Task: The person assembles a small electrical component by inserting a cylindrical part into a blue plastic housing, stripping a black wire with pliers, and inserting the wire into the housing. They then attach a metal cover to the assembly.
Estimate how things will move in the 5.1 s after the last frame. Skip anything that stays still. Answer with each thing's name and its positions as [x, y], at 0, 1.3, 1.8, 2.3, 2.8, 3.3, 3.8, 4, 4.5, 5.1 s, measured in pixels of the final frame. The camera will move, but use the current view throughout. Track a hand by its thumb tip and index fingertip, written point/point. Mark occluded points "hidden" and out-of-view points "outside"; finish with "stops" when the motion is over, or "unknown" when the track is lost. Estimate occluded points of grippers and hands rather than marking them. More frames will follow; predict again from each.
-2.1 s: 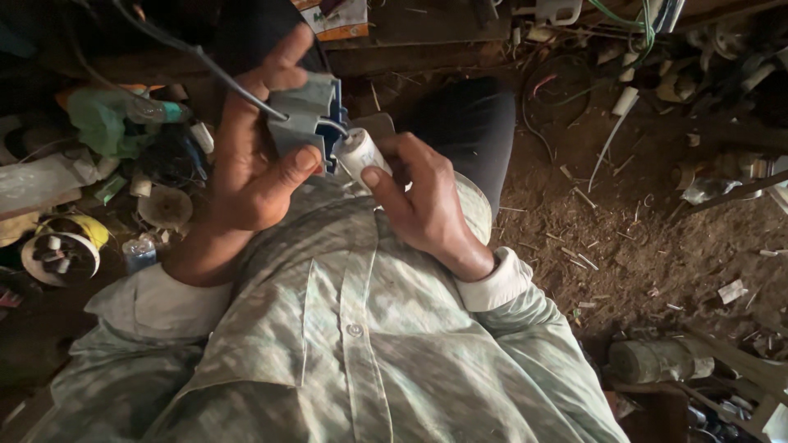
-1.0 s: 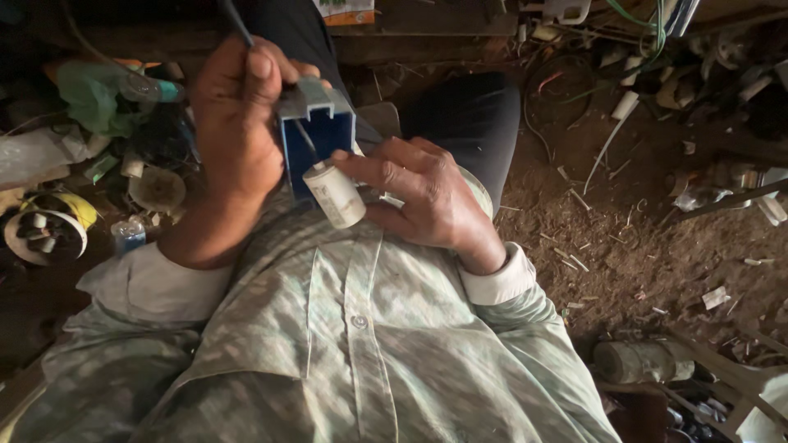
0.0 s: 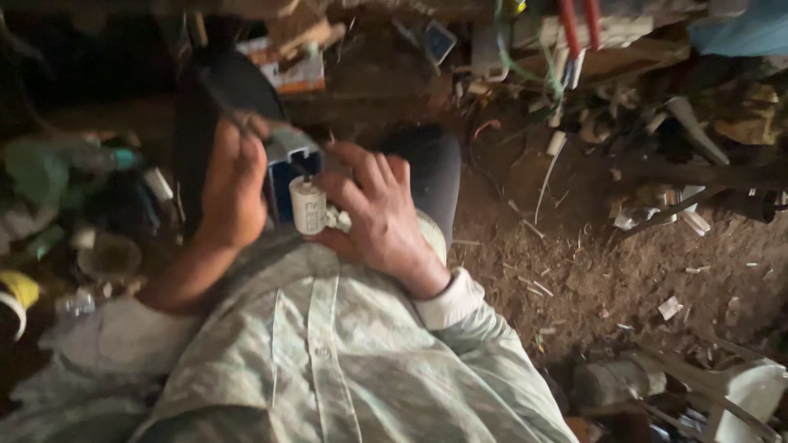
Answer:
white cylindrical capacitor with cable: [308, 206] [293, 211] [300, 211] [325, 182] [342, 196] [330, 182] [322, 174] [321, 168] [364, 153] [419, 169]
blue-grey plastic housing: [291, 170] [298, 187] [308, 184] [333, 163] [344, 187] [341, 168] [331, 164] [332, 159] [382, 151] [433, 169]
left hand: [261, 143]/[267, 138] [280, 135]/[282, 149] [287, 143]/[282, 149] [339, 206]/[308, 128] [334, 208]/[328, 136] [354, 212]/[329, 138] [334, 203]/[321, 142] [327, 194]/[314, 133] [330, 146]/[292, 82] [308, 164]/[287, 136]
right hand: [311, 241]/[316, 180] [321, 180]/[305, 154] [315, 187]/[308, 158] [340, 162]/[344, 129] [372, 207]/[337, 154] [356, 203]/[348, 141] [360, 200]/[350, 139] [358, 199]/[354, 137] [395, 182]/[399, 122] [453, 197]/[449, 149]

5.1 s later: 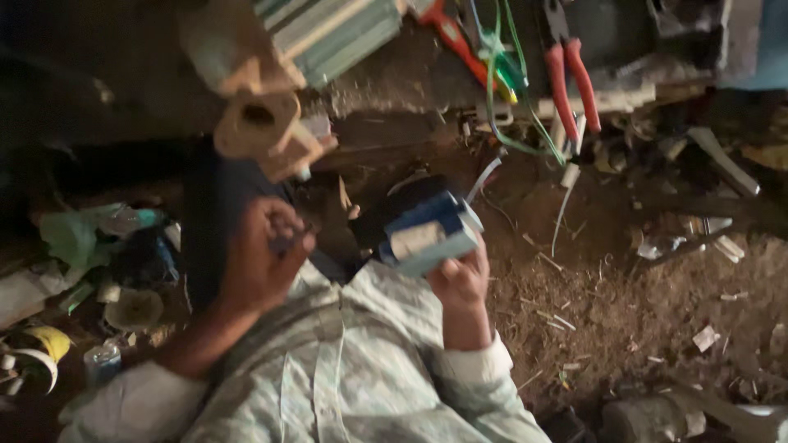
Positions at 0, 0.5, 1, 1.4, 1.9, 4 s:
white cylindrical capacitor with cable: [416, 239] [469, 263] [454, 251] [440, 272] [429, 280] hidden
blue-grey plastic housing: [431, 234] [488, 266] [471, 251] [454, 268] [444, 273] [569, 18]
ribbed electric pump motor: [302, 43] [302, 43] [315, 0] [299, 10] outside outside
left hand: [310, 239]/[290, 214] [320, 273]/[293, 227] [347, 171]/[316, 111] [330, 163]/[330, 127] [314, 140]/[322, 107] [199, 45]/outside
right hand: [449, 269]/[446, 216] [513, 283]/[486, 231] [489, 279]/[479, 225] [472, 307]/[478, 235] [459, 317]/[476, 242] outside

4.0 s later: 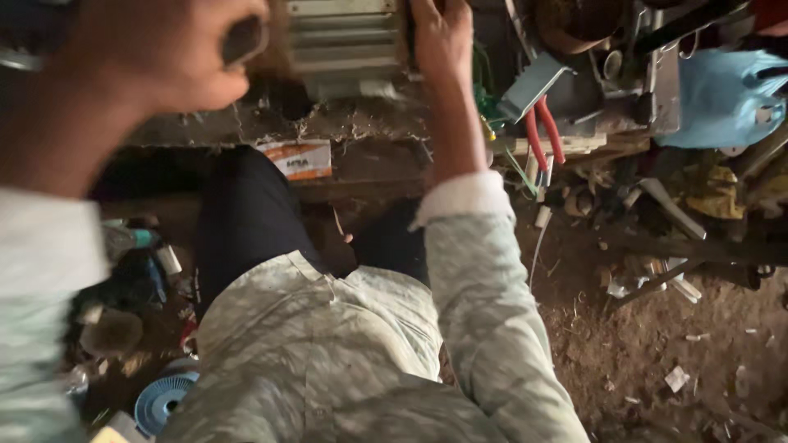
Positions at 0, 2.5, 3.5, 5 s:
blue-grey plastic housing: [532, 86] [528, 97] [565, 85] [225, 174]
ribbed electric pump motor: [339, 39] [314, 93] [322, 94] [322, 94]
left hand: [244, 85]/[262, 16] [210, 117]/[202, 87] [230, 111]/[214, 36] [229, 229]/[219, 177]
right hand: outside [523, 105]/[547, 81] [522, 144]/[617, 65] [480, 94]/[496, 89]

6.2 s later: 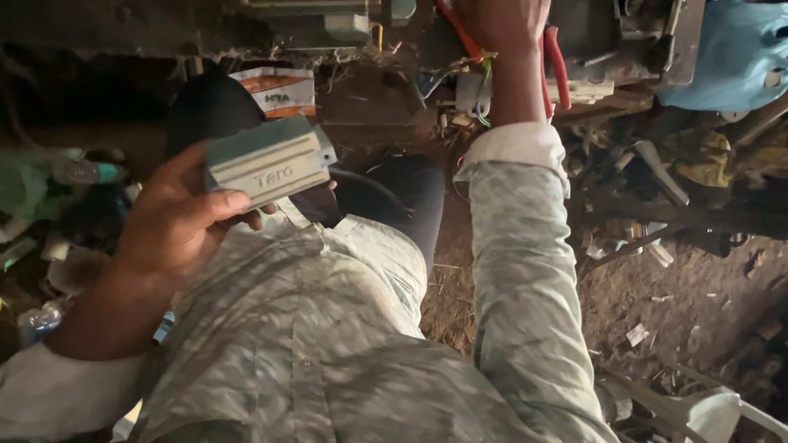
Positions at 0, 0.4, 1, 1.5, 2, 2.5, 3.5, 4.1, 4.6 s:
blue-grey plastic housing: [268, 164] [266, 165] [286, 162] [297, 159] [303, 159] [314, 162] [334, 151] [333, 131] [328, 130]
narrow grey metal cover with bolts: hidden hidden hidden [441, 77] [421, 116] [432, 116] [454, 148] [345, 161] [339, 157]
left hand: [235, 199]/[256, 155] [236, 202]/[254, 157] [248, 200]/[266, 154] [256, 205]/[280, 149] [260, 199]/[280, 143] [269, 201]/[297, 143] [302, 194]/[320, 146] [312, 178]/[328, 132] [311, 167]/[323, 135]

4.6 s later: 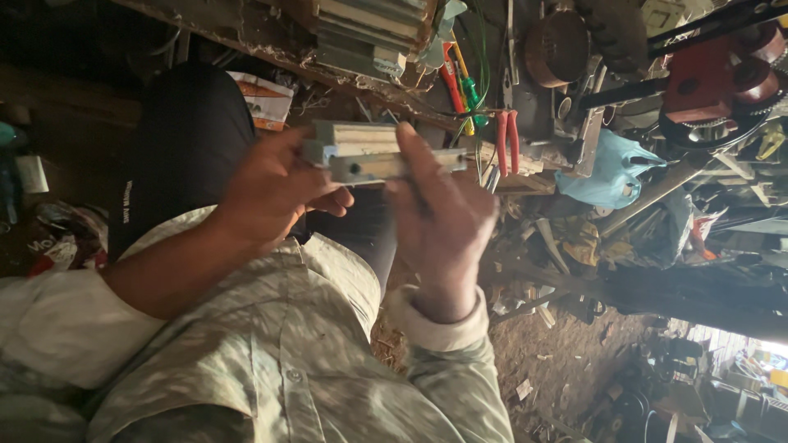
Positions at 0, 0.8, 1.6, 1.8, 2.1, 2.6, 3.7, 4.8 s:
blue-grey plastic housing: [357, 144] [374, 162] [372, 157] [372, 157] [374, 154] [374, 155] [374, 151] [333, 142]
narrow grey metal cover with bolts: [392, 166] [478, 149] [439, 164] [434, 168] [433, 168] [428, 172] [387, 175] [331, 162]
left hand: [336, 173]/[346, 147] [347, 189]/[358, 160] [351, 186]/[360, 160] [351, 185]/[360, 160] [352, 184]/[363, 157] [352, 184]/[363, 156] [344, 191]/[357, 158] [274, 153]/[305, 126]
right hand: [399, 167]/[417, 126] [497, 143]/[506, 109] [453, 164]/[481, 126] [451, 166]/[477, 128] [450, 166]/[476, 130] [439, 171]/[469, 134] [370, 187]/[420, 141] [414, 205]/[426, 182]

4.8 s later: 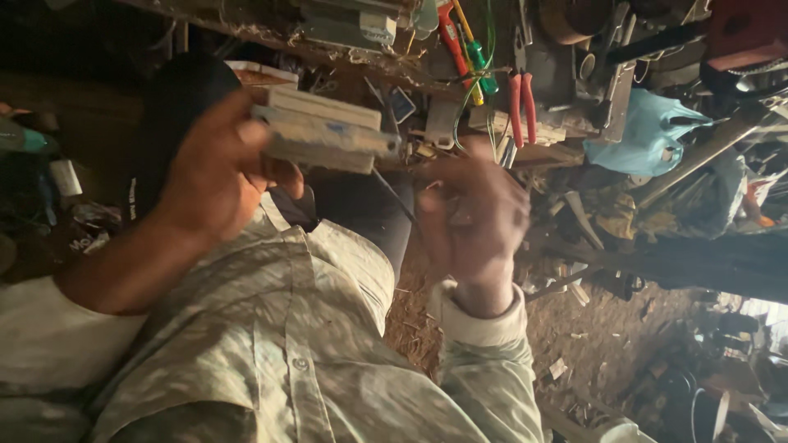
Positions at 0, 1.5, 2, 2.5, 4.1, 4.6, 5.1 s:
blue-grey plastic housing: [323, 116] outside outside outside outside hidden hidden
right hand: [411, 177]/[422, 150] outside outside outside outside [561, 30]/outside [360, 227]/[373, 215]

